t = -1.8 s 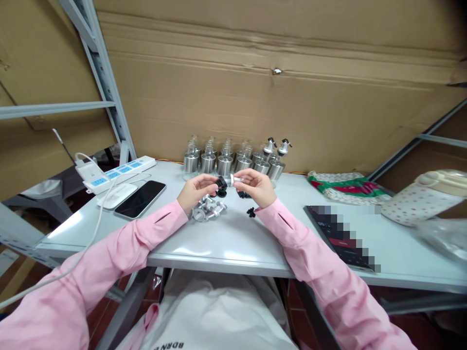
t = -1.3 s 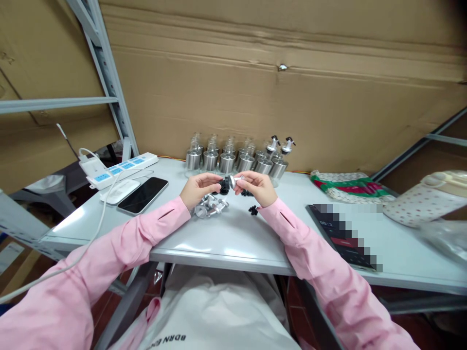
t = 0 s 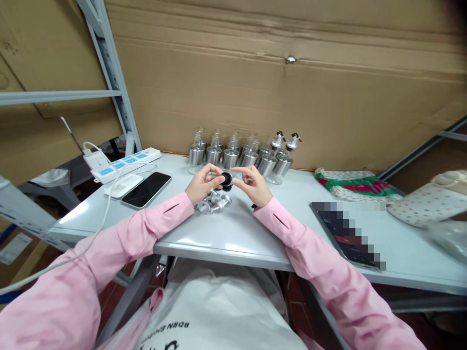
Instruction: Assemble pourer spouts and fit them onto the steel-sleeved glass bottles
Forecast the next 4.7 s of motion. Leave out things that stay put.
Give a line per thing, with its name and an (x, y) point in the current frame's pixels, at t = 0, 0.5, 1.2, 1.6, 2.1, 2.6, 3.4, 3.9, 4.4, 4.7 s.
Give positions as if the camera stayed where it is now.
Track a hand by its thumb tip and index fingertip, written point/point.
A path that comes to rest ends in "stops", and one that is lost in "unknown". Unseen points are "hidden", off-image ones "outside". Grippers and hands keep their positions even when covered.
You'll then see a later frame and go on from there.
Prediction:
black ribbed stopper: (226, 179) (229, 182) (225, 189) (226, 193) (228, 185) (227, 183) (226, 192) (222, 191) hidden hidden
left hand: (227, 179)/(219, 177) (230, 186)/(221, 179) (225, 198)/(222, 182) (225, 201)/(216, 186) (225, 192)/(225, 179) (227, 192)/(228, 179) (227, 197)/(229, 188) (225, 196)/(228, 188) (220, 195)/(227, 189) (215, 192)/(225, 189)
right hand: (232, 179)/(232, 174) (230, 186)/(227, 179) (227, 198)/(226, 189) (228, 201)/(230, 195) (231, 193)/(235, 184) (229, 191)/(234, 184) (259, 180)/(258, 182) (267, 194)/(266, 194) (267, 193)/(267, 194) (263, 193)/(263, 193)

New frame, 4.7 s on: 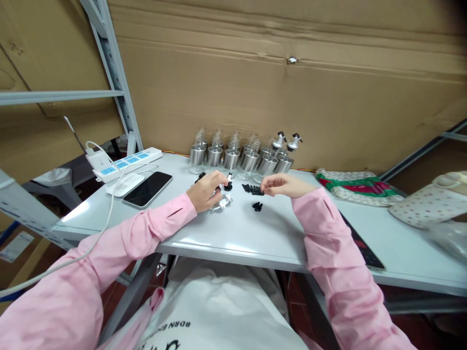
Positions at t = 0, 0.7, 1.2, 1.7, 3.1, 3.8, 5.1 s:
white pourer spout body: (228, 180) (227, 185) (230, 187) (231, 192) (229, 193) (229, 186) hidden
black ribbed stopper: hidden hidden hidden (224, 196) (220, 197) (221, 184) hidden
black spout lever: (262, 191) (237, 196) (236, 191) (237, 190) (236, 189) (240, 188) hidden
steel-sleeved glass bottle: (249, 161) (249, 161) (249, 161) (249, 161) (249, 161) (249, 161) (255, 179)
left hand: (217, 191)/(226, 188) (229, 198)/(230, 196) (230, 198)/(229, 196) (232, 202)/(229, 196) (232, 201)/(227, 196) (231, 198)/(228, 179) (231, 198)/(231, 175)
right hand: (264, 193)/(263, 193) (243, 197)/(242, 195) (238, 186)/(241, 184) (238, 185)/(240, 185) (233, 200)/(230, 186) (238, 196)/(239, 186) (273, 152)/(273, 153)

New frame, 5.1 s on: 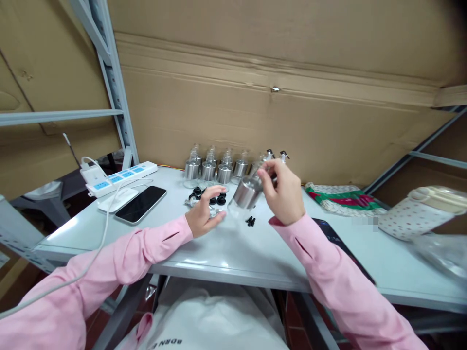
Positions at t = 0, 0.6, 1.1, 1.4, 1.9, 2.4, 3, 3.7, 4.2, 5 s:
white pourer spout body: hidden hidden (252, 186) (246, 191) (245, 193) (244, 197) (256, 173) (253, 163) (251, 156) (251, 156)
steel-sleeved glass bottle: (246, 194) (236, 221) (236, 223) (235, 225) (235, 227) (235, 227) (242, 206) (242, 177) stops
left hand: (223, 214)/(223, 191) (237, 241)/(235, 198) (237, 242)/(237, 206) (238, 243)/(238, 206) (238, 244)/(238, 207) (239, 245)/(239, 207) (235, 234)/(231, 194) (216, 202)/(215, 175) (213, 200)/(218, 182) (222, 208)/(219, 205)
right hand: (261, 170)/(261, 171) (247, 206)/(244, 203) (263, 161)/(257, 172) (249, 166)/(248, 176) (244, 175)/(240, 176) (244, 183)/(241, 190) (261, 159)/(255, 167) (250, 147)/(245, 146) (226, 190)/(227, 184) (228, 206)/(231, 199)

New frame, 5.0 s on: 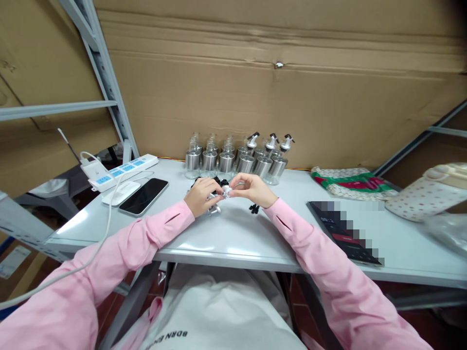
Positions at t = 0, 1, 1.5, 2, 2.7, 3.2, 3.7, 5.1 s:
right hand: (230, 195)/(233, 187) (224, 204)/(228, 201) (246, 201)/(245, 201) (248, 204)/(246, 203) (246, 207)/(246, 206) (245, 195)/(242, 196) (237, 195)/(232, 196) (233, 202)/(234, 195)

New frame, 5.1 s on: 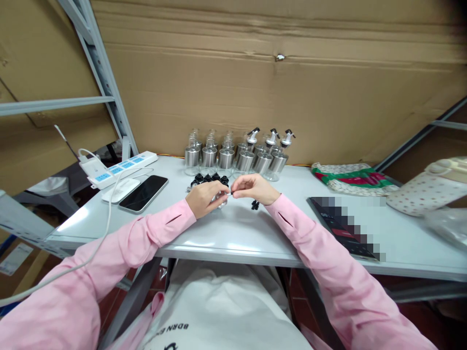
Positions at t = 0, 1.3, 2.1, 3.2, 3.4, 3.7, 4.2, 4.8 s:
white pourer spout body: (225, 194) (227, 192) (231, 183) (241, 168) (241, 166) (238, 173) (234, 177) (235, 182)
small black spout cap: (231, 193) (237, 189) (241, 180) hidden hidden hidden hidden hidden
black ribbed stopper: hidden hidden hidden (193, 181) (201, 166) (215, 173) (221, 179) (228, 182)
left hand: (226, 196)/(228, 194) (229, 204)/(226, 183) (226, 195)/(226, 181) (195, 177)/(195, 179) (196, 167)/(197, 169) (212, 172)/(210, 175) (220, 179)/(216, 181) (224, 188)/(219, 181)
right hand: (233, 198)/(234, 191) (240, 193)/(229, 187) (243, 185)/(235, 178) (248, 169)/(247, 165) (247, 171)/(247, 165) (243, 179)/(244, 172) (239, 185)/(240, 177) (236, 186)/(234, 181)

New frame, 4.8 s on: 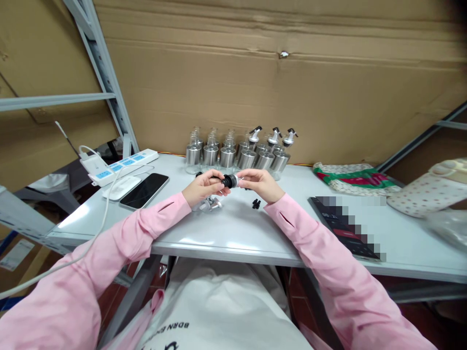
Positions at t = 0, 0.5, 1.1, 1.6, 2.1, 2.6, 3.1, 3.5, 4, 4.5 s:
black ribbed stopper: (229, 181) (231, 188) (229, 188) (229, 188) (226, 182) (226, 186) (226, 187) (226, 188) (225, 191) (224, 193)
left hand: (226, 186)/(220, 180) (229, 193)/(235, 180) (228, 192)/(234, 181) (229, 192)/(233, 184) (229, 188)/(227, 179) (227, 190)/(226, 182) (227, 195)/(224, 185) (225, 196)/(223, 187) (224, 199)/(221, 190) (222, 200)/(221, 191)
right hand: (237, 185)/(236, 179) (237, 187)/(233, 184) (235, 188)/(231, 184) (234, 191)/(232, 187) (231, 185)/(230, 180) (229, 192)/(229, 183) (229, 197)/(229, 185) (230, 197)/(227, 185) (231, 199)/(230, 191) (227, 201)/(232, 194)

